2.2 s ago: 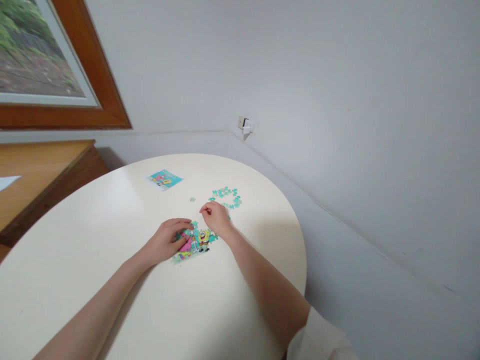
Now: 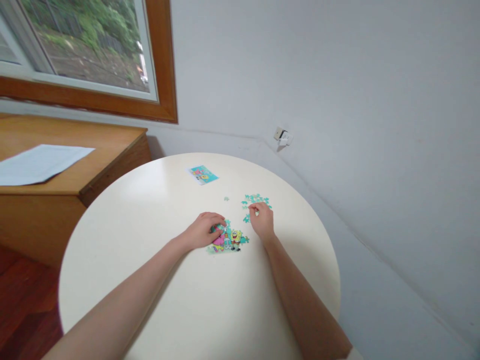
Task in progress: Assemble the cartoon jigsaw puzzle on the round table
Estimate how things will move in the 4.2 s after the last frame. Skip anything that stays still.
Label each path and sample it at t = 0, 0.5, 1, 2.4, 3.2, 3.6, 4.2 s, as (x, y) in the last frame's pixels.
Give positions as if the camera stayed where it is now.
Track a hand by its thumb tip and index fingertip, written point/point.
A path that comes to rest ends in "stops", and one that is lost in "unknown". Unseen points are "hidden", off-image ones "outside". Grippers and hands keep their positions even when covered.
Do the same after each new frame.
left hand: (220, 231)/(227, 228) (219, 231)/(226, 227) (216, 225)/(224, 221) stops
right hand: (253, 209)/(247, 209) (248, 211)/(243, 209) (247, 212)/(242, 208) (246, 213)/(240, 211) (241, 212)/(236, 210) stops

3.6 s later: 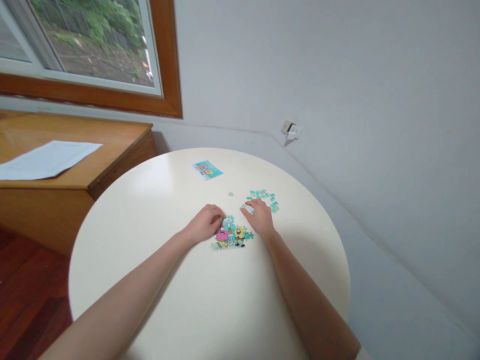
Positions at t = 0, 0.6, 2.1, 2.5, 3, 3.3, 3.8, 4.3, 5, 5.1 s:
small pale turquoise puzzle piece: (243, 207) (244, 207) (245, 205) (231, 209) (224, 212) (221, 213) stops
left hand: (219, 220)/(226, 223) (219, 220)/(226, 223) (215, 215)/(220, 216) (221, 212)/(223, 212) (222, 217)/(226, 213) (219, 217)/(225, 214) (218, 215)/(220, 217) stops
right hand: (243, 208)/(244, 205) (245, 208)/(244, 206) (245, 206)/(240, 204) (233, 211)/(226, 207) (227, 213)/(224, 208) (236, 206)/(233, 207) (236, 207)/(234, 208) (236, 208)/(233, 209) stops

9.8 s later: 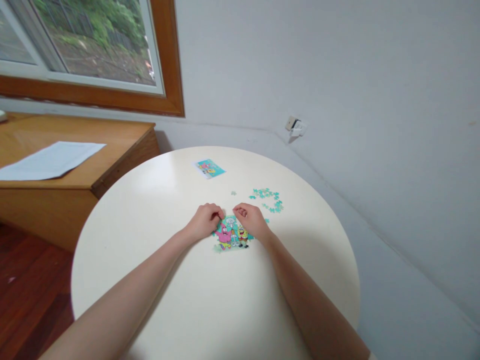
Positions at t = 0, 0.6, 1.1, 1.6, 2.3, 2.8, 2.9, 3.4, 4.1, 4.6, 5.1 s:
small pale turquoise puzzle piece: (223, 212) (221, 211) (220, 211) (220, 211) (220, 210) (220, 210) (220, 211) (220, 210) (220, 211) (219, 210) (217, 204)
bunch of loose turquoise puzzle pieces: (267, 199) (267, 199) (267, 199) (267, 199) (268, 200) (273, 211) (275, 216) (280, 226) (278, 232) (279, 236) (282, 234)
left hand: (215, 218)/(223, 221) (212, 217)/(220, 218) (211, 217)/(219, 218) (212, 218)/(219, 219) (212, 217)/(219, 219) (212, 216)/(219, 218) (212, 216)/(219, 218) (212, 217)/(219, 218) (212, 217)/(219, 218) (212, 215)/(218, 216) (215, 209)/(217, 204)
right hand: (235, 212)/(232, 214) (255, 195)/(254, 197) (279, 190)/(277, 193) (262, 203)/(265, 193) (244, 188)/(245, 182) (257, 198)/(259, 190) (259, 203)/(262, 194) (251, 210)/(256, 198) (271, 197)/(275, 190) (275, 216)/(270, 209) (280, 253)/(285, 233)

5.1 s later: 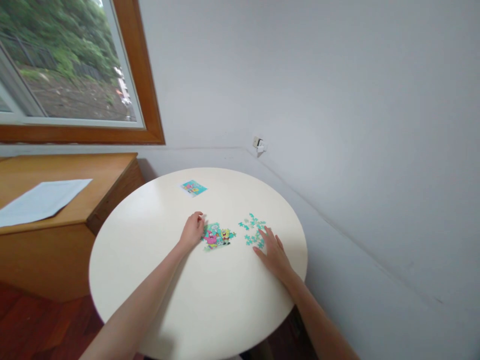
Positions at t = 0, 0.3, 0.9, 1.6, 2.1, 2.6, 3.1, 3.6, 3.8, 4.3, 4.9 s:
small pale turquoise puzzle piece: (204, 216) (202, 221) (196, 227) (198, 227) (198, 228) (197, 228) (198, 228) (198, 228) (198, 228) (209, 228) (212, 217)
small turquoise puzzle piece: hidden hidden hidden hidden hidden (263, 243) (262, 244) (256, 245) (255, 246) (239, 243) (229, 215)
left hand: (202, 220)/(204, 216) (199, 225)/(200, 221) (191, 229)/(195, 228) (191, 230)/(194, 228) (191, 230)/(195, 229) (192, 230)/(195, 229) (192, 232)/(196, 231) (192, 232)/(196, 232) (194, 232)/(197, 232) (207, 230)/(211, 231) (208, 218)/(212, 218)
right hand: (256, 245)/(258, 230) (258, 244)/(261, 232) (259, 244)/(257, 237) (260, 245)/(257, 238) (262, 244)/(260, 239) (263, 245)/(262, 241) (262, 246)/(263, 244) (256, 247)/(256, 246) (254, 247)/(256, 246) (239, 243)/(240, 244) (226, 215)/(228, 213)

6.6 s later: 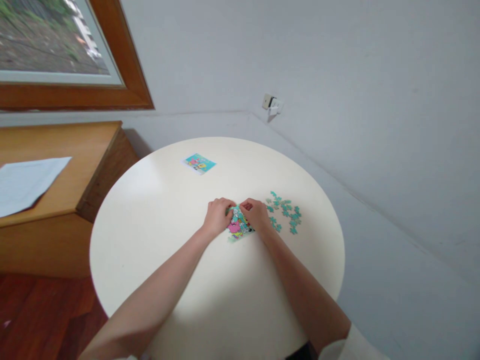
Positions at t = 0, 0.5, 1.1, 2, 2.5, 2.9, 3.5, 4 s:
small turquoise puzzle piece: hidden hidden hidden (270, 218) (263, 206) (252, 204) stops
right hand: (241, 207)/(239, 208) (257, 198)/(256, 201) (269, 203)/(266, 205) (269, 221)/(273, 219) (264, 208)/(263, 207) (254, 207)/(250, 201) (249, 208)/(248, 203) (251, 207)/(246, 199)

